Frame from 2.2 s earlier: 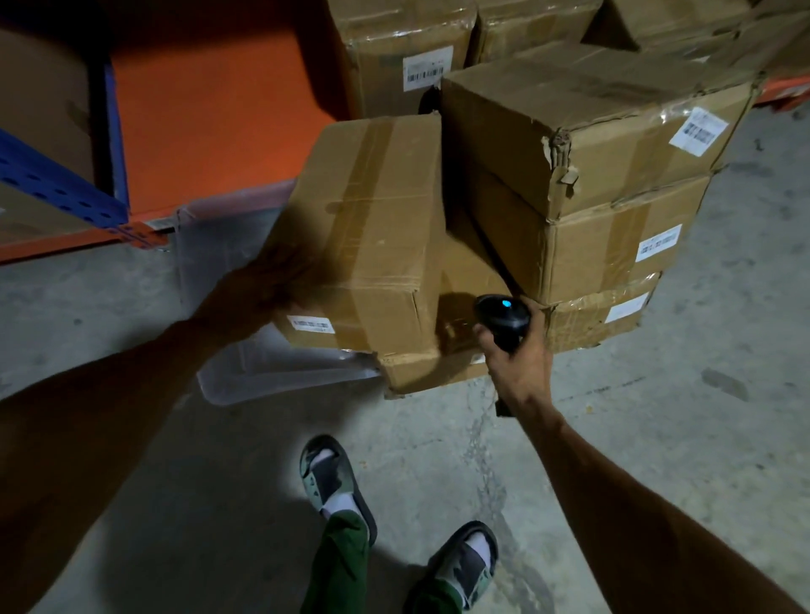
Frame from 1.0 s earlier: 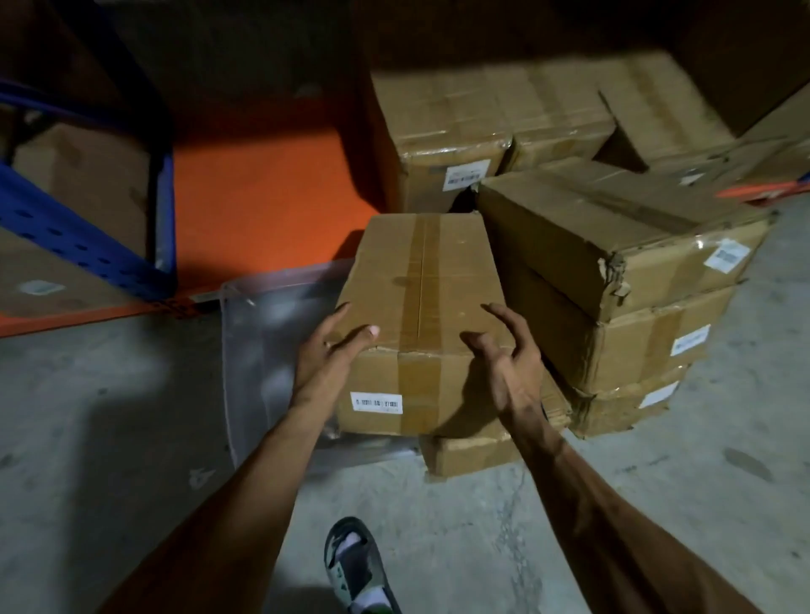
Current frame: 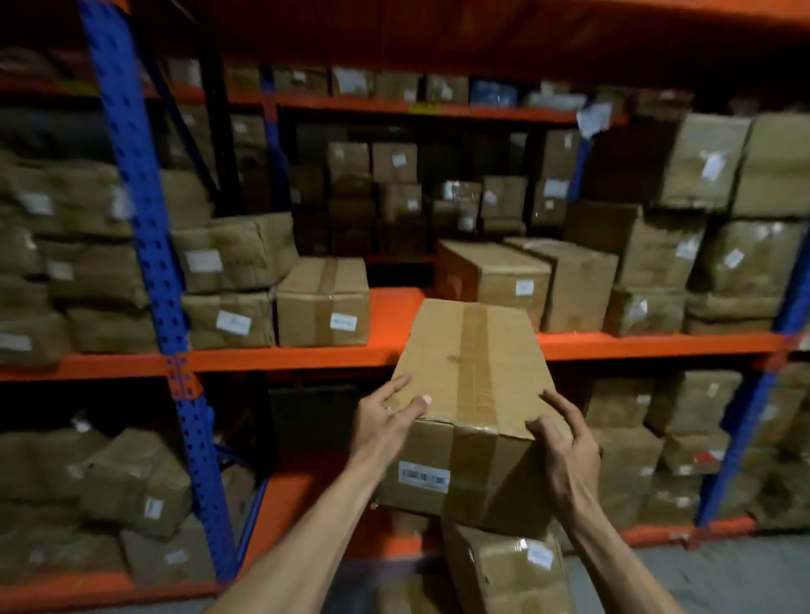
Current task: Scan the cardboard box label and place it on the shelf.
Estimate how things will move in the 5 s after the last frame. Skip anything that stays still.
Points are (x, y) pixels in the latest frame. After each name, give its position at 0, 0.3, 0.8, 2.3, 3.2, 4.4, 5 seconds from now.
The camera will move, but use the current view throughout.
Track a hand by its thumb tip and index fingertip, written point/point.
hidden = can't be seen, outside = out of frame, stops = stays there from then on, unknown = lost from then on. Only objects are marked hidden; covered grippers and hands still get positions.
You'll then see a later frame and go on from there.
taped cardboard box with barcode label at left: (471, 411) (415, 295) (330, 230) (318, 255) stops
wide cardboard box with torn patch on top: (415, 595) (415, 595) (415, 595) (415, 595) outside (420, 599) (420, 593)
black handheld barcode scanner: outside outside outside outside outside (467, 601) (461, 594)
left hand: (430, 401)/(413, 376) (372, 279)/(358, 264) (293, 207)/(283, 200) (358, 390)/(341, 385) outside (418, 599)/(417, 558) (420, 609)/(413, 555)
right hand: (534, 423)/(537, 390) (466, 288)/(473, 267) (358, 211)/(364, 201) (392, 368)/(410, 372) outside (445, 580)/(459, 563) (437, 574)/(450, 559)

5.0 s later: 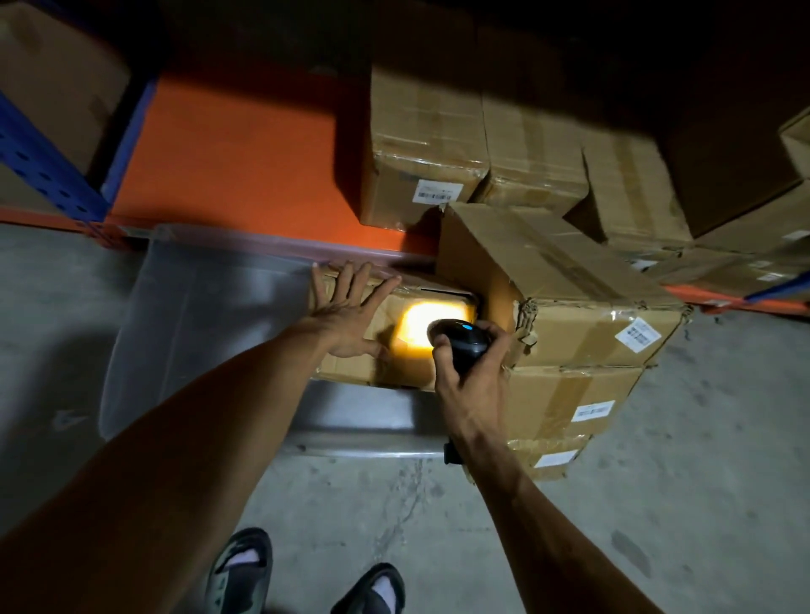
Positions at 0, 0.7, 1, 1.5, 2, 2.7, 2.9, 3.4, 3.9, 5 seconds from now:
wide cardboard box with torn patch on top: (392, 329) (395, 330) (395, 330) (395, 329) (372, 334) (361, 350) (336, 356) (343, 164) hidden hidden
black handheld barcode scanner: (461, 348) (525, 266) (576, 279) (568, 258) stops
left hand: (387, 354)/(392, 276) (389, 354)/(390, 275) (392, 356)/(391, 273) (393, 358)/(393, 276) (354, 298)/(345, 264) (311, 313)/(306, 296) (249, 307)/(245, 281) unknown
right hand: (440, 339)/(477, 323) (503, 278)/(534, 231) (558, 266)/(586, 242) (535, 259)/(601, 213) (427, 290)/(447, 296) (420, 329)/(431, 317) (416, 337)/(435, 317) unknown

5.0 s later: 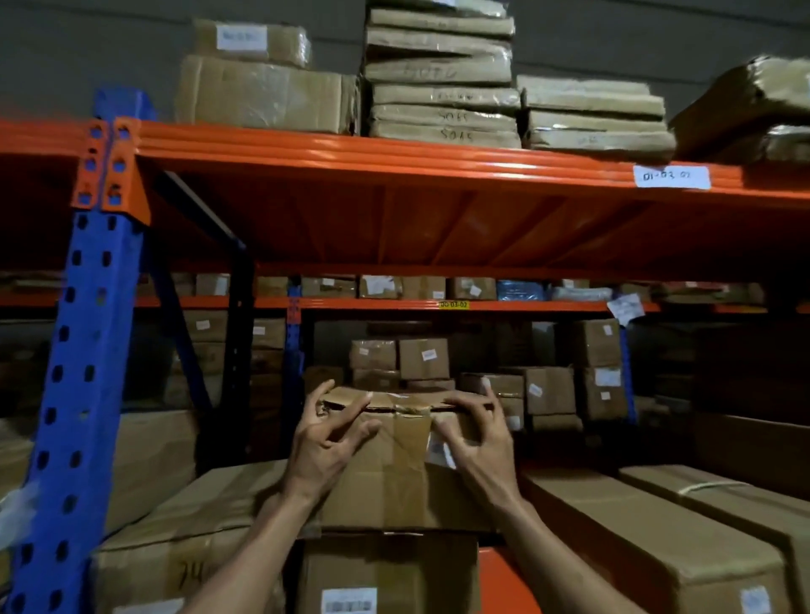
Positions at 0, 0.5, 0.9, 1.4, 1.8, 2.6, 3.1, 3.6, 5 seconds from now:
wide cardboard box with torn patch on top: (402, 462) (385, 456) (393, 444) stops
left hand: (373, 429)/(370, 399) (364, 434)/(359, 399) (364, 511)/(344, 456) outside outside outside unknown
right hand: (433, 421)/(439, 400) (429, 426)/(438, 387) (438, 487)/(446, 433) outside outside outside outside unknown

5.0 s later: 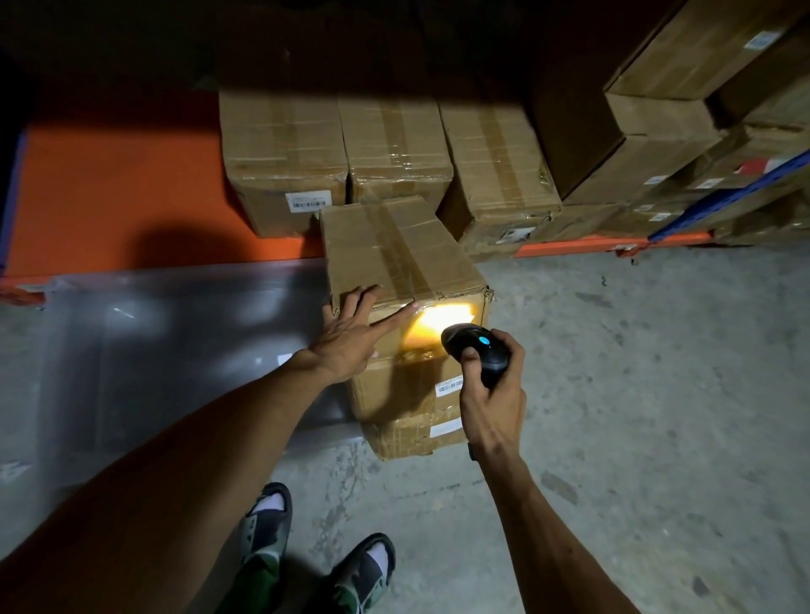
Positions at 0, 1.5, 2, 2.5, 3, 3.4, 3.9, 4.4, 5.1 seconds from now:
flat cardboard box with torn corner and tilted label: (402, 276) (335, 289) (336, 286) (315, 263) hidden hidden hidden hidden hidden
black handheld barcode scanner: (478, 357) (437, 326) (436, 318) stops
left hand: (366, 348)/(412, 300) (272, 351)/(265, 281) (274, 299)/(269, 274) (210, 273)/(196, 221) unknown
right hand: (470, 350)/(490, 331) (395, 321)/(438, 291) (347, 304)/(378, 275) (350, 308)/(391, 261) unknown

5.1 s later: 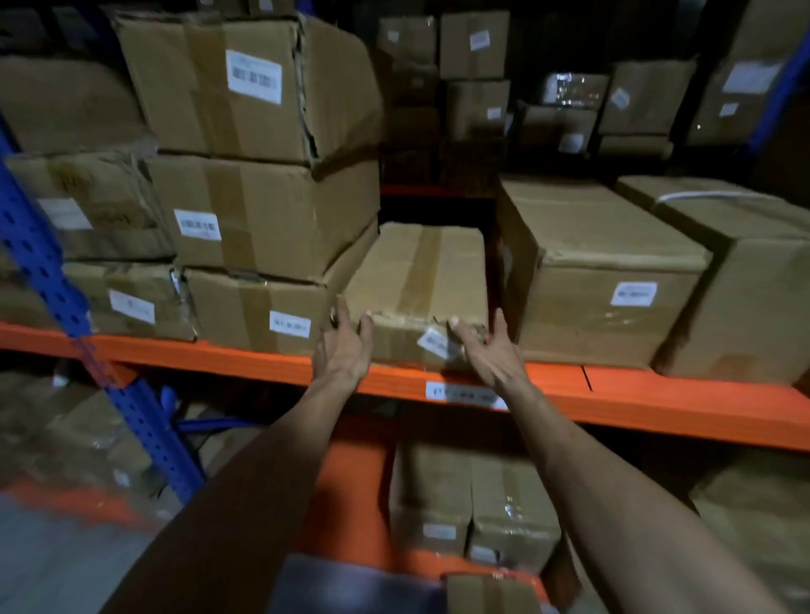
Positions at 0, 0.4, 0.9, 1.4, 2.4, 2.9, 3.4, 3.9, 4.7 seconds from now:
taped cardboard box with handwriting on top: (491, 595) (491, 595) (491, 595) (491, 595) (491, 595) (491, 595) (491, 595) (491, 595) outside
left hand: (366, 316)/(341, 299) (422, 600)/(416, 562) outside outside outside outside outside outside outside
right hand: (457, 318)/(493, 304) (506, 576)/(532, 549) outside outside outside outside outside outside outside

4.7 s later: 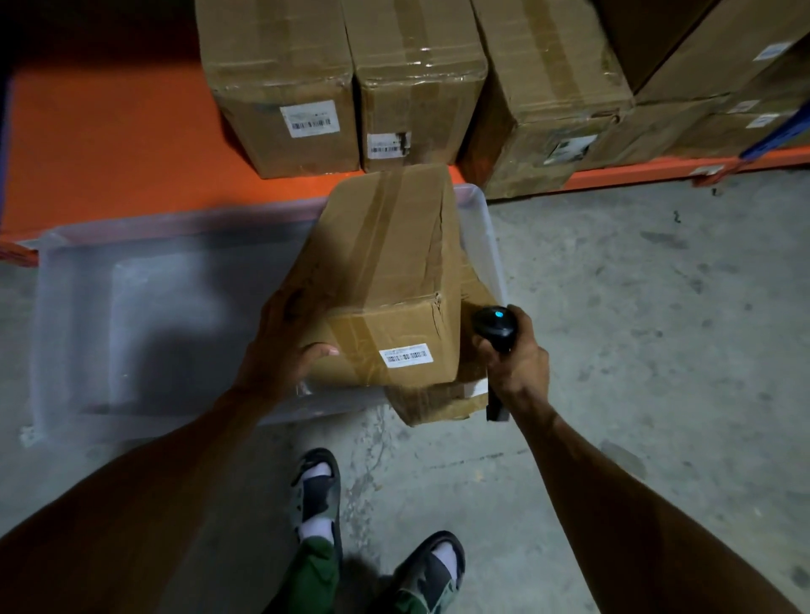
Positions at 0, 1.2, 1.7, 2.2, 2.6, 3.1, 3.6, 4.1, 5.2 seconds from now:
taped cardboard box with handwriting on top: (380, 279) (383, 278) (375, 278) (361, 235) hidden hidden hidden hidden hidden
left hand: (334, 350)/(323, 293) (319, 293)/(295, 266) (291, 272)/(275, 234) unknown
right hand: (478, 338)/(509, 308) (401, 278)/(432, 244) (419, 269)/(435, 233) unknown

